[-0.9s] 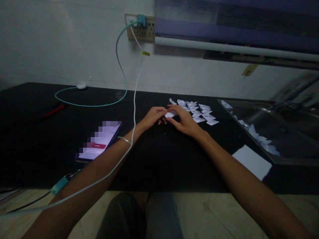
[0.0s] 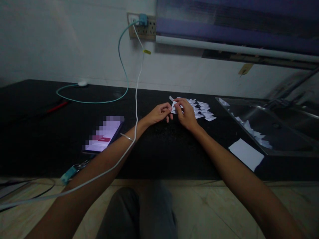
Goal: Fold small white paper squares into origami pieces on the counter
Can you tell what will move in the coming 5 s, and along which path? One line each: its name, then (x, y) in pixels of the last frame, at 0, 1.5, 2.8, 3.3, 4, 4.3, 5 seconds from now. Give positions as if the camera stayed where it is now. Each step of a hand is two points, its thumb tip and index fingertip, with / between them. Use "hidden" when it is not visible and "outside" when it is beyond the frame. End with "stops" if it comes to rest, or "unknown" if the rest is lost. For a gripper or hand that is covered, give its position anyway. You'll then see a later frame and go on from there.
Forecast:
right hand: (176, 105)/(175, 108) (172, 105)/(176, 102) (169, 108)/(169, 113) (172, 108)/(173, 111) (172, 108)/(174, 113) (172, 108)/(176, 105) (172, 108)/(174, 107)

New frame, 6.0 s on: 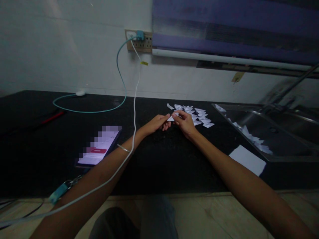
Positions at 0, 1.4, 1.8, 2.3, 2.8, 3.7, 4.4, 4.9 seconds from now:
left hand: (172, 114)/(169, 127) (172, 114)/(167, 122) (171, 115)/(164, 120) stops
right hand: (171, 114)/(172, 116) (169, 116)/(168, 116) (168, 118)/(168, 117) (168, 119)/(169, 118) (167, 119)/(169, 118) (167, 119)/(170, 117) (170, 118)/(171, 115) (171, 116)/(174, 114)

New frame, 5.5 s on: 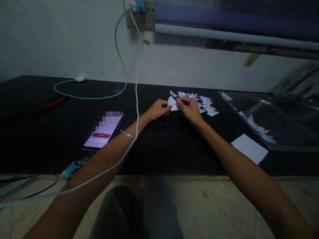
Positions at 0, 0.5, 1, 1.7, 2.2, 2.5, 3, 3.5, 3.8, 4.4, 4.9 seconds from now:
folded white origami paper: (172, 104) (168, 100) (169, 99) (167, 97) (172, 99) (172, 101) (173, 99) stops
left hand: (176, 107)/(170, 113) (172, 103)/(168, 111) (174, 101)/(169, 110) (170, 94)/(166, 107) (172, 98)/(170, 108) (172, 96)/(169, 104) (172, 97)/(172, 97) (172, 96)/(172, 97) (173, 97)/(172, 101) (170, 97)/(170, 95) (176, 100)/(173, 102)
right hand: (176, 101)/(174, 102) (174, 106)/(168, 98) (174, 106)/(168, 101) (173, 103)/(171, 95) (171, 102)/(170, 107) (172, 102)/(172, 108) (175, 98)/(175, 100) (177, 97)/(176, 96) (177, 99)/(175, 99) (177, 100)/(179, 99) (177, 99)/(180, 98)

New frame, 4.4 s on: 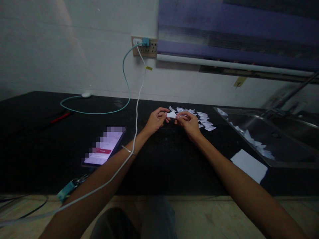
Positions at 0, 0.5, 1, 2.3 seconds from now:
left hand: (169, 113)/(169, 112) (175, 117)/(172, 118) (169, 111)/(171, 121) (172, 114)/(170, 117)
right hand: (175, 117)/(177, 116) (175, 116)/(179, 115) (174, 116)/(177, 115) (171, 124)/(170, 124)

